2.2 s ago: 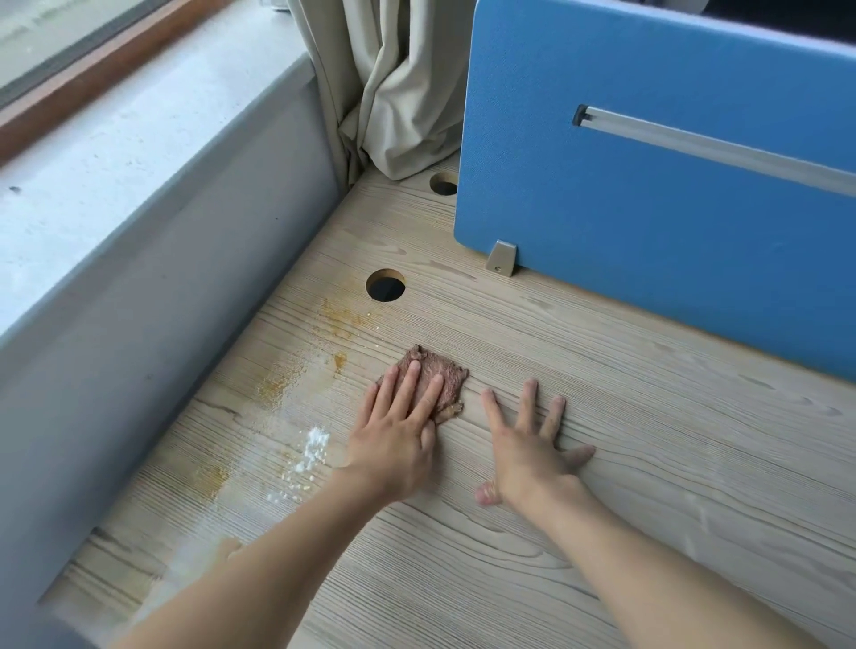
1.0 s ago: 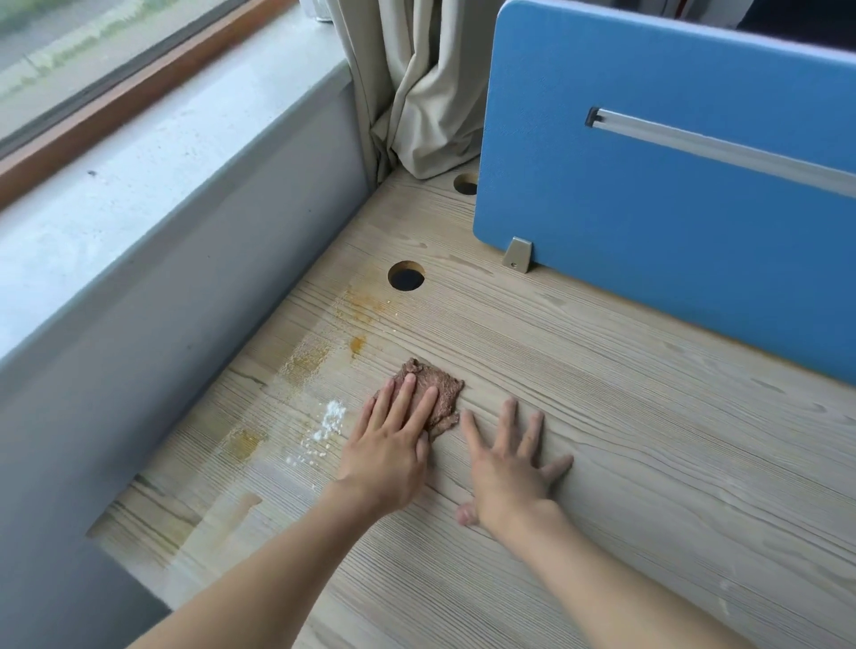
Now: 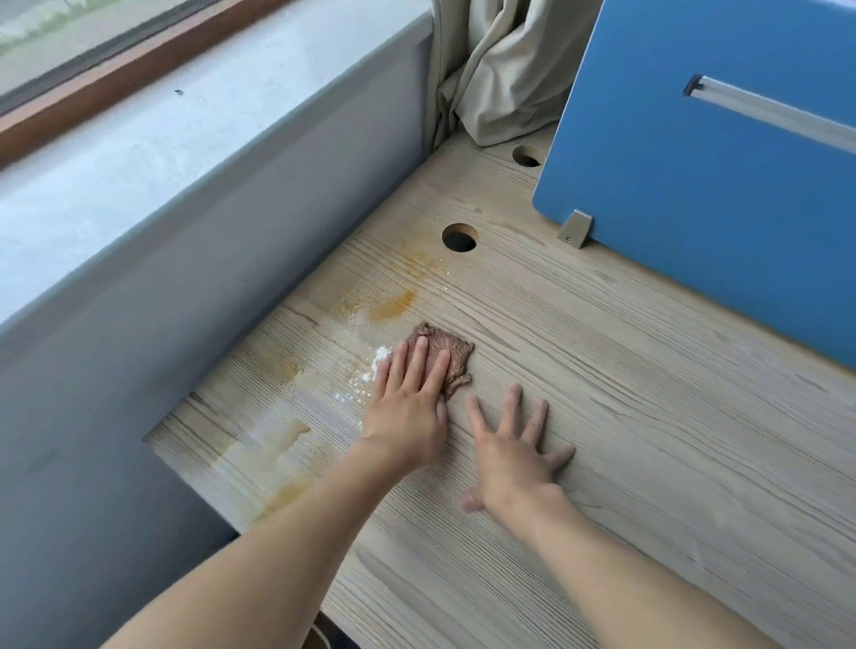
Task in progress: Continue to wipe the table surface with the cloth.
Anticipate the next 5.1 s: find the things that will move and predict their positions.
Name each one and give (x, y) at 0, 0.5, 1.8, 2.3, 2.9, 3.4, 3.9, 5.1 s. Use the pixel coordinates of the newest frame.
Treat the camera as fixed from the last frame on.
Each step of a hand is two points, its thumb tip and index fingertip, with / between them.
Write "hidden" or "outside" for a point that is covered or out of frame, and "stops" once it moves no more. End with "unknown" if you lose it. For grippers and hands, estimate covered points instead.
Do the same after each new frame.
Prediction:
small brown cloth: (436, 360) (428, 388) (394, 413) (364, 419) (361, 471) (319, 463) (314, 513) (251, 495)
left hand: (443, 392)/(442, 345) (440, 424)/(436, 373) (398, 444)/(393, 392) (368, 451)/(366, 397) (354, 509)/(360, 450) (320, 499)/(320, 440) (312, 564)/(325, 492) (287, 538)/(282, 471)
right hand: (460, 500)/(469, 394) (462, 497)/(471, 391) (452, 520)/(459, 407) (414, 552)/(427, 434) (385, 588)/(408, 457) (391, 586)/(408, 453) (382, 580)/(392, 471) (348, 614)/(357, 456)

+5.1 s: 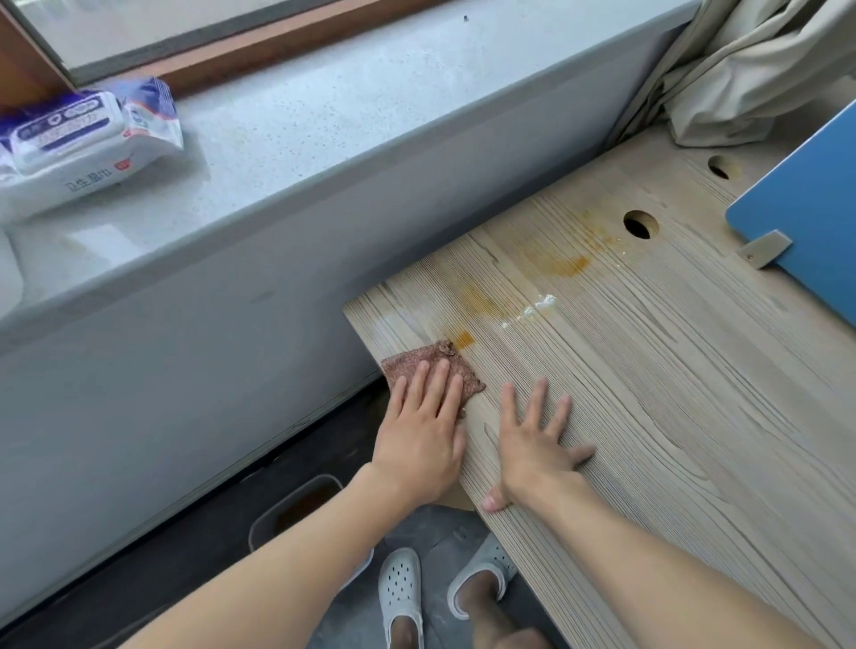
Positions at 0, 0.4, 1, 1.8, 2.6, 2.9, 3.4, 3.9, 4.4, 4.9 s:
small brown cloth: (433, 377) (434, 365) (452, 330) (479, 341) (501, 334) (509, 318) (519, 324) (526, 311) (539, 296) (550, 302)
left hand: (464, 421)/(456, 369) (454, 401)/(453, 349) (478, 365)/(473, 318) (504, 380)/(499, 331) (523, 376)/(519, 329) (531, 355)/(530, 311) (532, 365)/(539, 320) (541, 343)/(549, 304) (559, 334)/(563, 293) (561, 335)/(569, 298)
right hand: (480, 503)/(514, 381) (487, 481)/(511, 374) (506, 451)/(539, 350) (536, 432)/(544, 341) (539, 413)/(572, 328) (540, 411)/(571, 324) (541, 411)/(569, 326) (542, 408)/(574, 320) (556, 392)/(605, 316) (580, 373)/(637, 308)

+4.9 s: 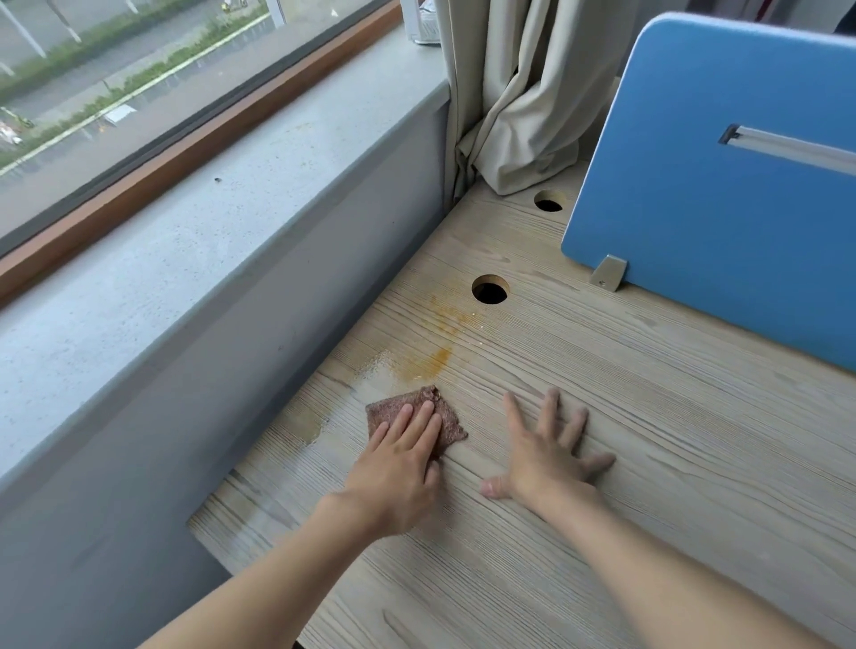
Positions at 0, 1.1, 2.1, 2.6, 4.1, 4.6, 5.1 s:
small brown cloth: (416, 422) (443, 377) (466, 340) (488, 322) (480, 260) (440, 256) (446, 256)
left hand: (437, 457)/(436, 406) (441, 426)/(463, 371) (461, 391)/(488, 339) (486, 363)/(509, 316) (480, 290)/(493, 254) (437, 295)/(446, 252) (434, 288)/(459, 248)
right hand: (477, 486)/(511, 386) (479, 487)/(507, 383) (496, 447)/(513, 353) (497, 448)/(515, 353) (499, 450)/(513, 347) stops

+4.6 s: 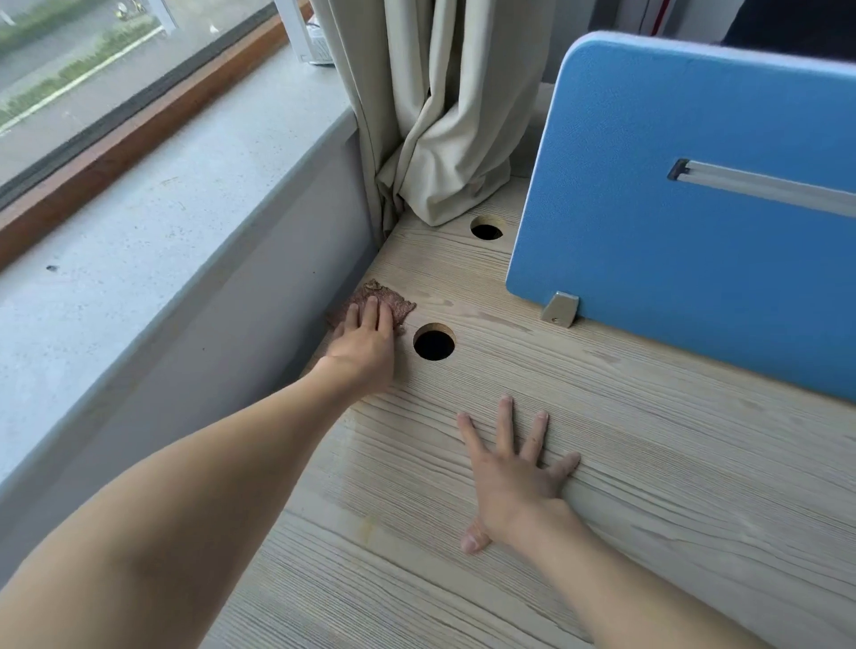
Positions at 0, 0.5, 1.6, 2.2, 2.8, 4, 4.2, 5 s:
small brown cloth: (372, 309) (378, 307) (364, 338) (399, 382) (382, 400) (334, 407) (324, 391) (342, 442)
left hand: (374, 355)/(379, 302) (370, 347)/(392, 295) (353, 376)/(381, 324) (376, 427)/(413, 367) (380, 454)/(399, 385) (313, 463)/(348, 391) (324, 443)/(342, 376) (330, 499)/(356, 423)
right hand: (466, 544)/(466, 411) (467, 545)/(464, 409) (466, 543)/(461, 406) (464, 543)/(459, 405) (463, 540)/(454, 417) (440, 589)/(427, 455) stops

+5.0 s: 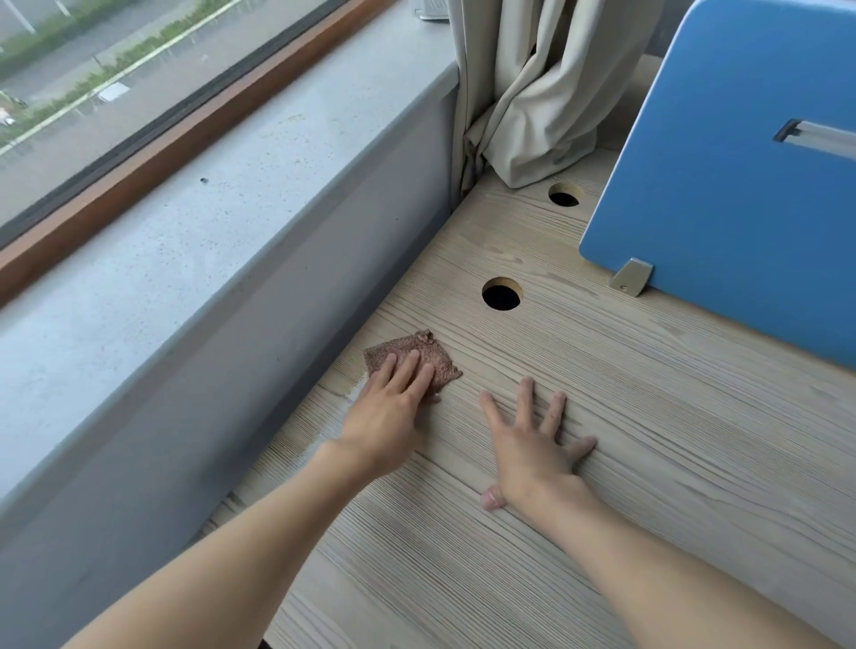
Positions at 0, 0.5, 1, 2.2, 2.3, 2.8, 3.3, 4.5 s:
small brown cloth: (412, 365) (383, 362) (428, 414) (377, 413) (382, 419) (413, 463) (364, 444) (410, 449)
left hand: (398, 411)/(426, 351) (389, 411)/(403, 352) (408, 461)/(441, 399) (373, 473)/(393, 399) (369, 474)/(396, 400) (410, 520)/(433, 446) (354, 496)/(378, 422) (403, 498)/(428, 436)
right hand: (483, 498)/(485, 388) (484, 498)/(483, 389) (478, 531)/(501, 416) (468, 554)/(464, 430) (467, 553)/(469, 432) (461, 551)/(496, 446) (442, 571)/(464, 447) (443, 572)/(461, 455)

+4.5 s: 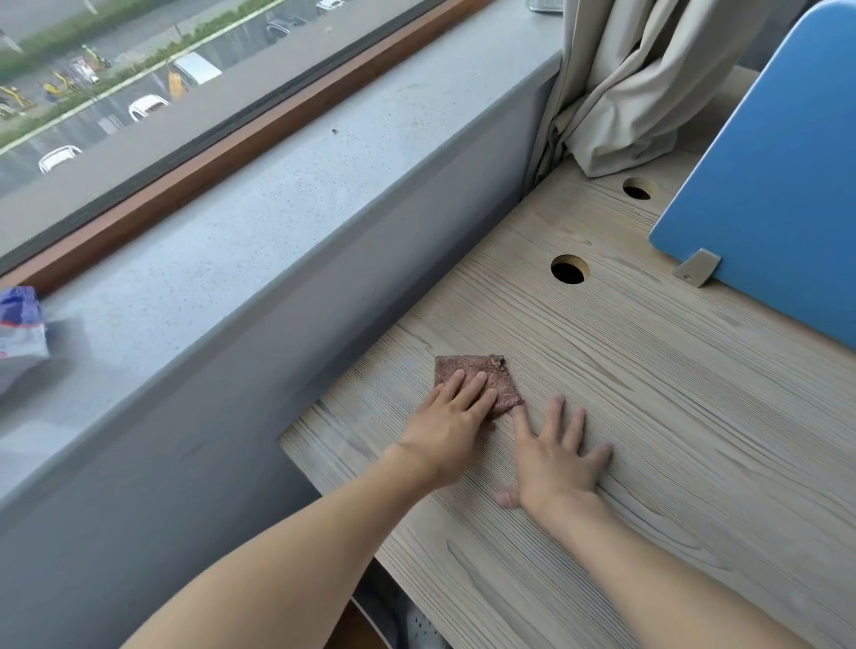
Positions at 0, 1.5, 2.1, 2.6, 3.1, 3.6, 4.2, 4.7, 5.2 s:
small brown cloth: (476, 387) (397, 425) (392, 463) (320, 410) (382, 450) (475, 390) (480, 417) (462, 504) (454, 637)
left hand: (465, 427)/(492, 378) (384, 471)/(411, 410) (385, 517)/(401, 445) (335, 449)/(331, 394) (385, 508)/(398, 434) (478, 441)/(494, 383) (473, 471)/(498, 412) (484, 558)/(484, 503) outside
right hand: (493, 493)/(519, 400) (459, 523)/(482, 430) (453, 576)/(466, 460) (458, 575)/(466, 458) (457, 564)/(464, 455) (495, 527)/(516, 430) (494, 525)/(516, 430) (502, 570)/(496, 527) outside

